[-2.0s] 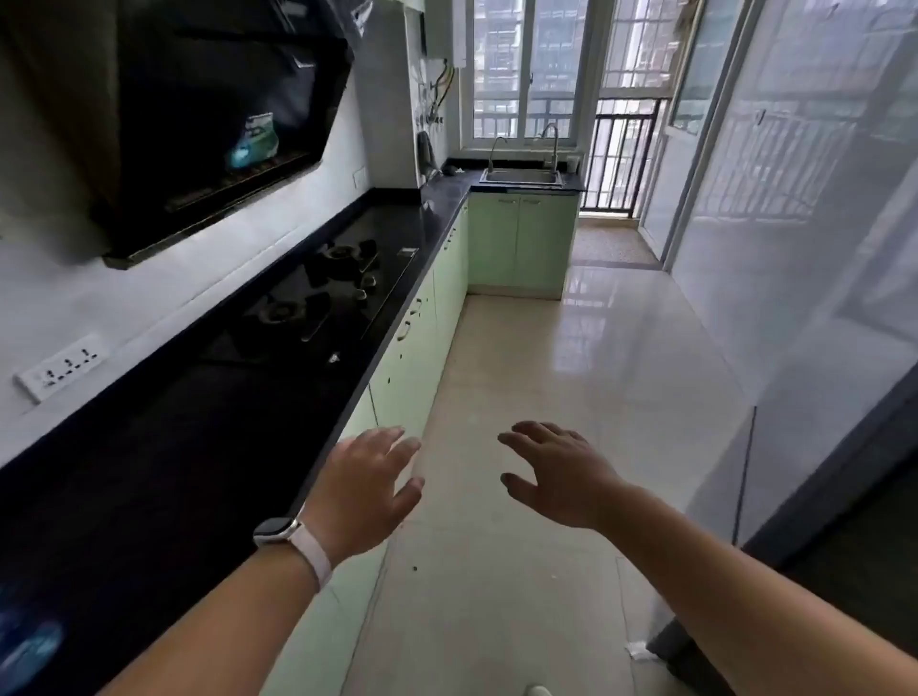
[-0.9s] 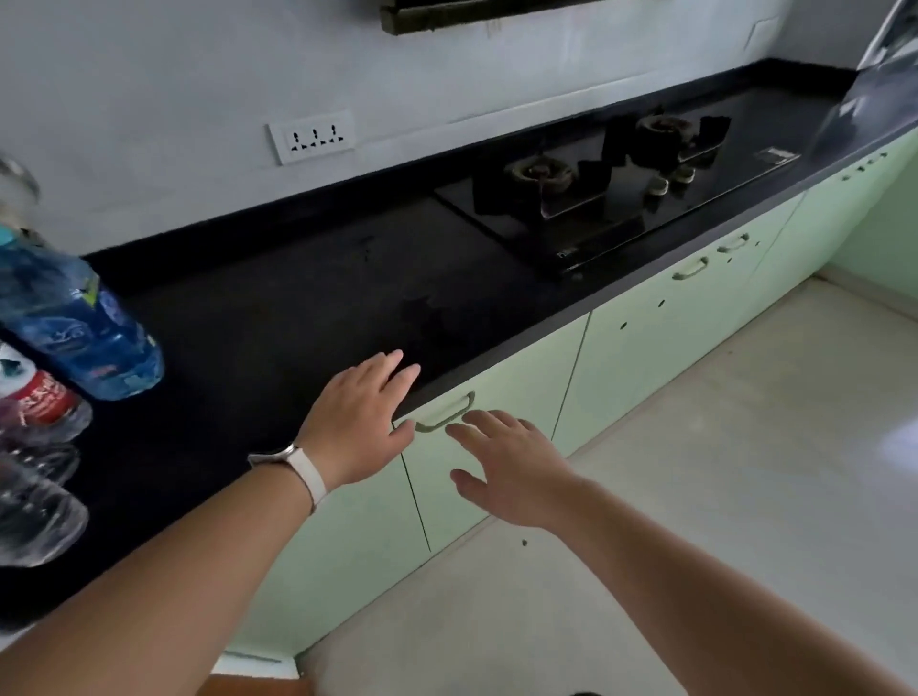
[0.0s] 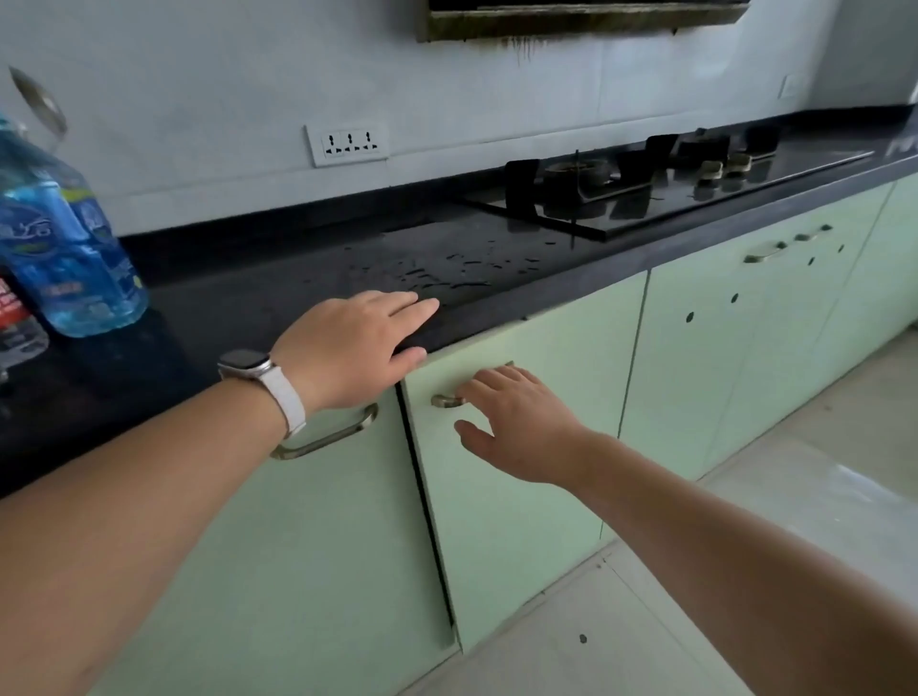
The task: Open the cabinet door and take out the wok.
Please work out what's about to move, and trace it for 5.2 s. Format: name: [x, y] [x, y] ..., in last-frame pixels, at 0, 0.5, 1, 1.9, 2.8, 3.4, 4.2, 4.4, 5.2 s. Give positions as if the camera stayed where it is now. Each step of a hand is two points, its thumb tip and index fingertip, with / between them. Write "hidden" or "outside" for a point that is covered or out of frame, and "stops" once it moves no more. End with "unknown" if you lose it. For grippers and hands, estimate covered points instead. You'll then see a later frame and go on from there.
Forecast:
light green cabinet door: [531, 466] [570, 542] [628, 577] [729, 587] [734, 498] [785, 466] stops
black wok with long handle: hidden hidden hidden hidden hidden [490, 379] [481, 378] [480, 380] [465, 379]
left hand: [424, 342]/[434, 288] [423, 343]/[438, 290] [423, 355]/[435, 307] [872, 534]/[842, 407] [844, 464]/outside [602, 462]/[607, 421] [494, 416]/[494, 398] [498, 409]/[503, 396] [556, 444]/[553, 438]
right hand: [459, 424]/[463, 403] [521, 450]/[533, 455] [655, 498]/[655, 495] [871, 531]/[849, 440] outside [681, 430]/[698, 408] [498, 406]/[507, 398] [504, 419]/[512, 408] [580, 491]/[584, 467]

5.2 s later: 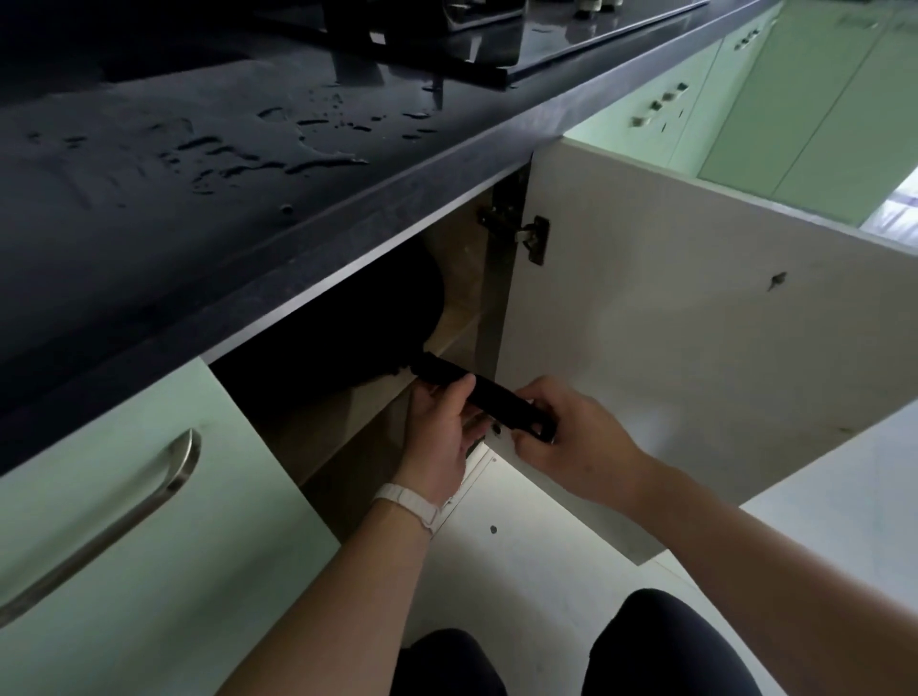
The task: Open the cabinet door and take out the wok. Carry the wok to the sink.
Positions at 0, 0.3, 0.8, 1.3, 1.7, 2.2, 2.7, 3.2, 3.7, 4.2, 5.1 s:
black wok with long handle: [337, 323] [352, 325] [361, 331] [374, 339] [386, 354] [440, 379] [529, 439] [619, 430] [834, 258] hidden outside
left hand: [473, 382]/[464, 372] [492, 414]/[478, 397] [490, 422]/[480, 407] [495, 434]/[491, 412] [510, 451]/[507, 427] [573, 491]/[567, 465] [663, 551]/[649, 517] [756, 588]/[733, 546] outside unknown
right hand: [517, 435]/[515, 405] [519, 466]/[511, 433] [504, 476]/[498, 458] [508, 511]/[492, 482] [518, 514]/[509, 504] [590, 569]/[568, 546] [685, 632]/[660, 608] outside/[820, 694] outside unknown

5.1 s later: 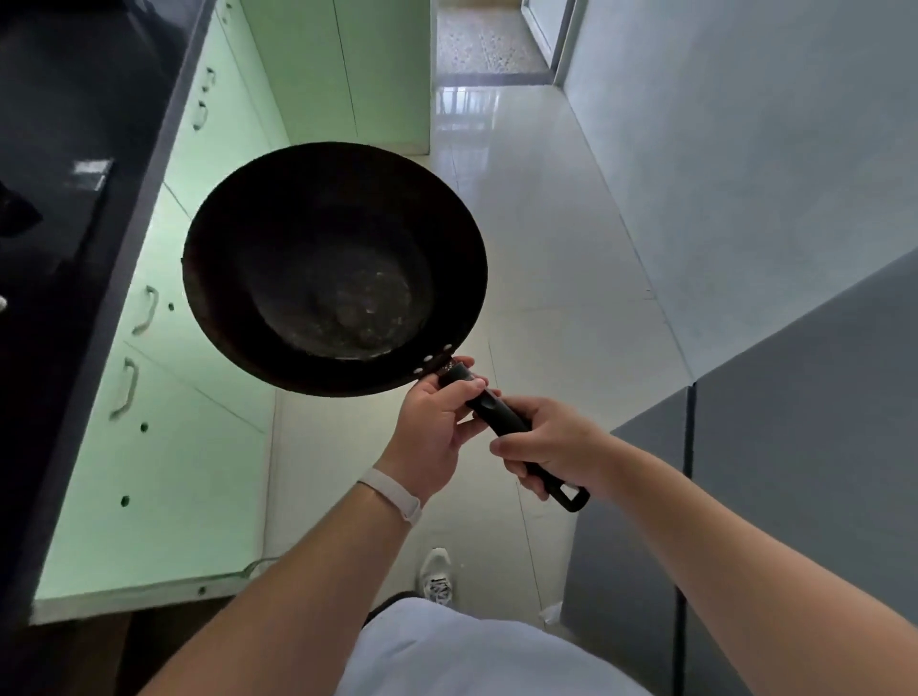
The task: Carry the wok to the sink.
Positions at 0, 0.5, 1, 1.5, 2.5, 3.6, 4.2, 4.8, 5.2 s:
black wok with long handle: [334, 270] [458, 115] outside outside outside outside outside outside outside
left hand: [480, 384]/[476, 366] [557, 234]/[556, 221] [550, 106]/[546, 97] [426, 30]/[425, 25] outside outside outside outside outside
right hand: [494, 448]/[474, 423] [568, 284]/[551, 268] [568, 142]/[551, 131] [436, 57]/[423, 51] outside outside outside outside outside

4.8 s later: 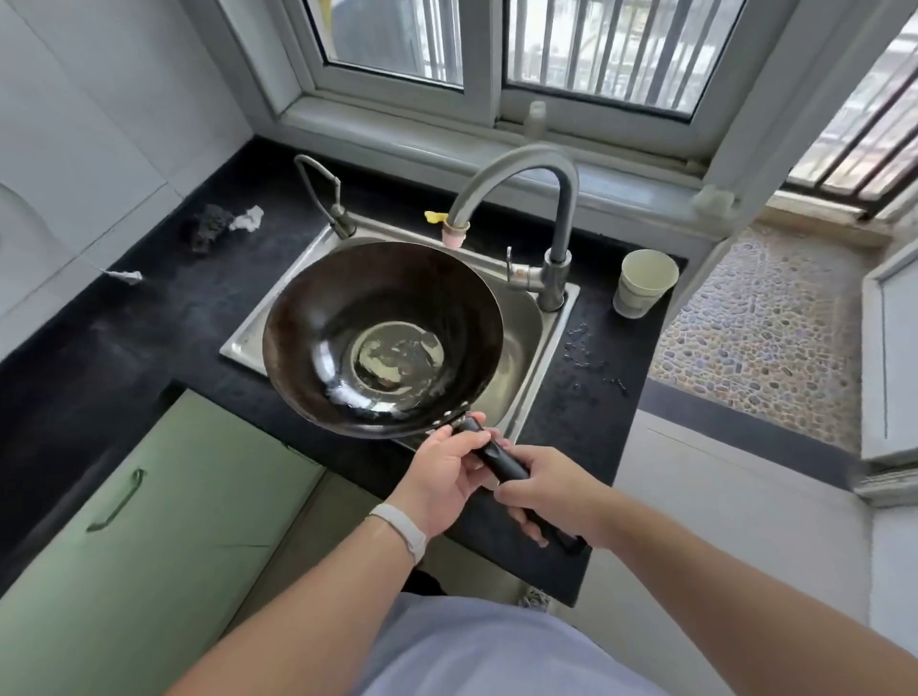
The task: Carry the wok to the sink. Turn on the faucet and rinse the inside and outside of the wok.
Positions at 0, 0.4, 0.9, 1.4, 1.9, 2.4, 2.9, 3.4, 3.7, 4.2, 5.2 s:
black wok with long handle: [383, 339] [387, 321] [389, 311] [400, 314] [412, 315] [409, 320] stops
left hand: [487, 437]/[487, 419] [468, 422]/[474, 415] [467, 338]/[473, 328] [512, 252]/[511, 244] [517, 252]/[519, 254] [512, 254]/[517, 254] [507, 255]/[512, 259] [505, 256]/[511, 257] [507, 255]/[510, 261] [510, 253]/[513, 258] [450, 260]/[451, 263]
right hand: [500, 496]/[487, 477] [471, 467]/[458, 451] [465, 455]/[461, 444] [485, 444]/[481, 436] [489, 436]/[487, 429] [488, 440]/[485, 433] [492, 441]/[490, 434] [492, 440]/[487, 429] [495, 442]/[492, 435] stops

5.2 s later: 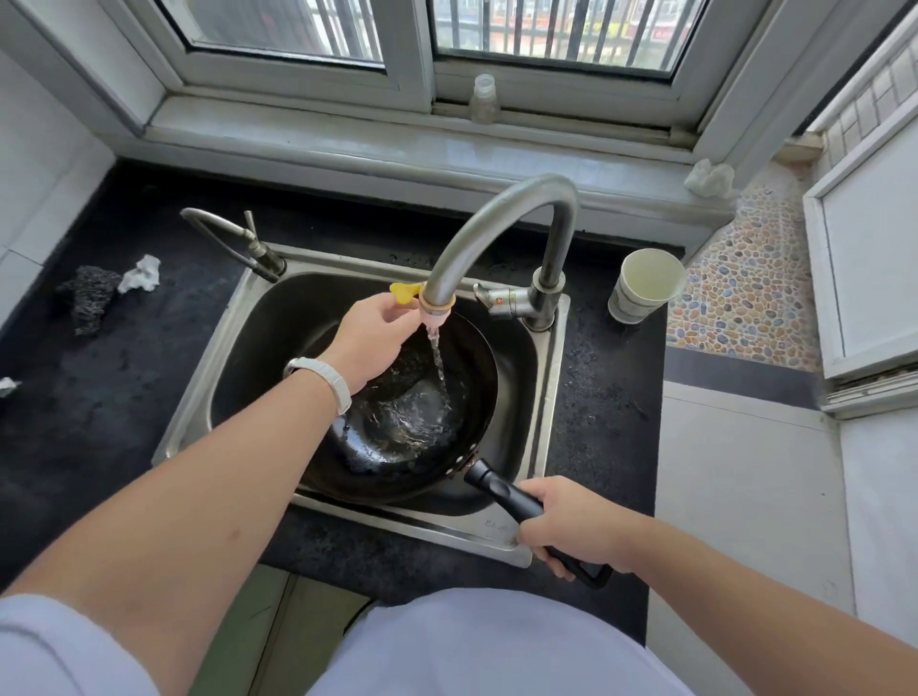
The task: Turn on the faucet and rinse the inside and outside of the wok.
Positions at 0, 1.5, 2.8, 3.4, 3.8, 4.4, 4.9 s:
black wok with long handle: [393, 405] [317, 369] [325, 345] [330, 371] [332, 382] [306, 351] [317, 323]
left hand: [423, 312]/[423, 311] [472, 463]/[462, 434] [483, 463]/[471, 450] [481, 479]/[466, 477] [477, 488]/[464, 487] [476, 450]/[470, 433] [487, 424]/[486, 406]
right hand: [531, 540]/[523, 528] [496, 545]/[470, 520] [489, 514]/[484, 506] [487, 535]/[474, 525] [486, 549]/[477, 542] [492, 506]/[483, 498] [501, 469]/[498, 452]

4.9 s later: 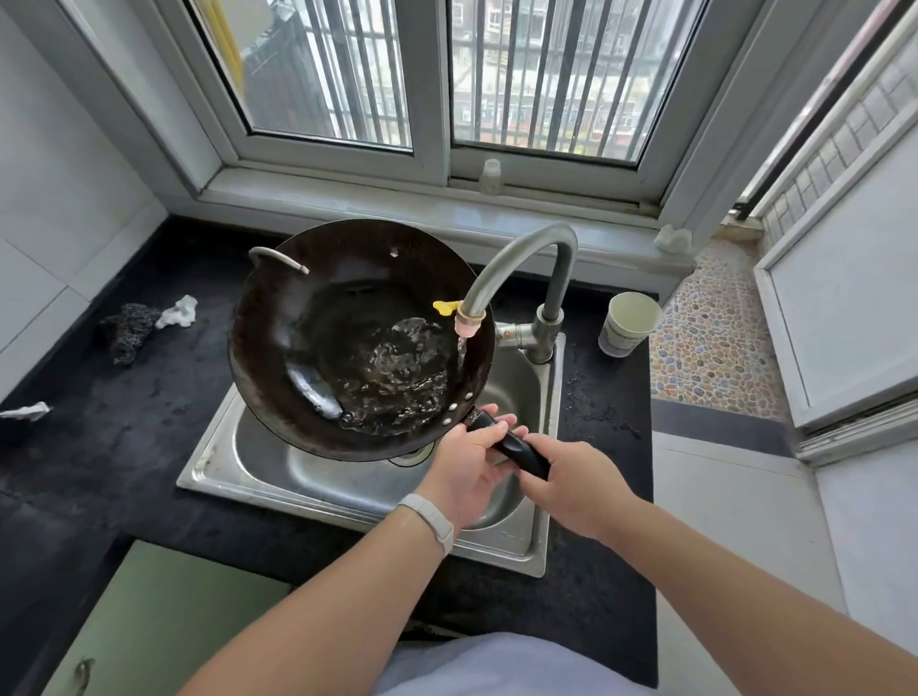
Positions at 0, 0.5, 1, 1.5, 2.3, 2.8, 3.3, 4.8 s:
black wok with long handle: [361, 340] [376, 334] [389, 355] [403, 397] [411, 417] [379, 393] [363, 354] [375, 378]
left hand: [505, 430]/[504, 414] [520, 407]/[519, 397] [523, 423]/[526, 412] [528, 443]/[541, 446] [534, 463]/[546, 468] [515, 468]/[512, 455] [503, 447]/[496, 434] [506, 447]/[501, 435]
right hand: [519, 468]/[515, 456] [538, 452]/[541, 426] [550, 479]/[556, 448] [541, 472]/[538, 439] [542, 494]/[550, 492] [526, 507]/[529, 508] [510, 484]/[511, 465] [518, 471]/[519, 465]

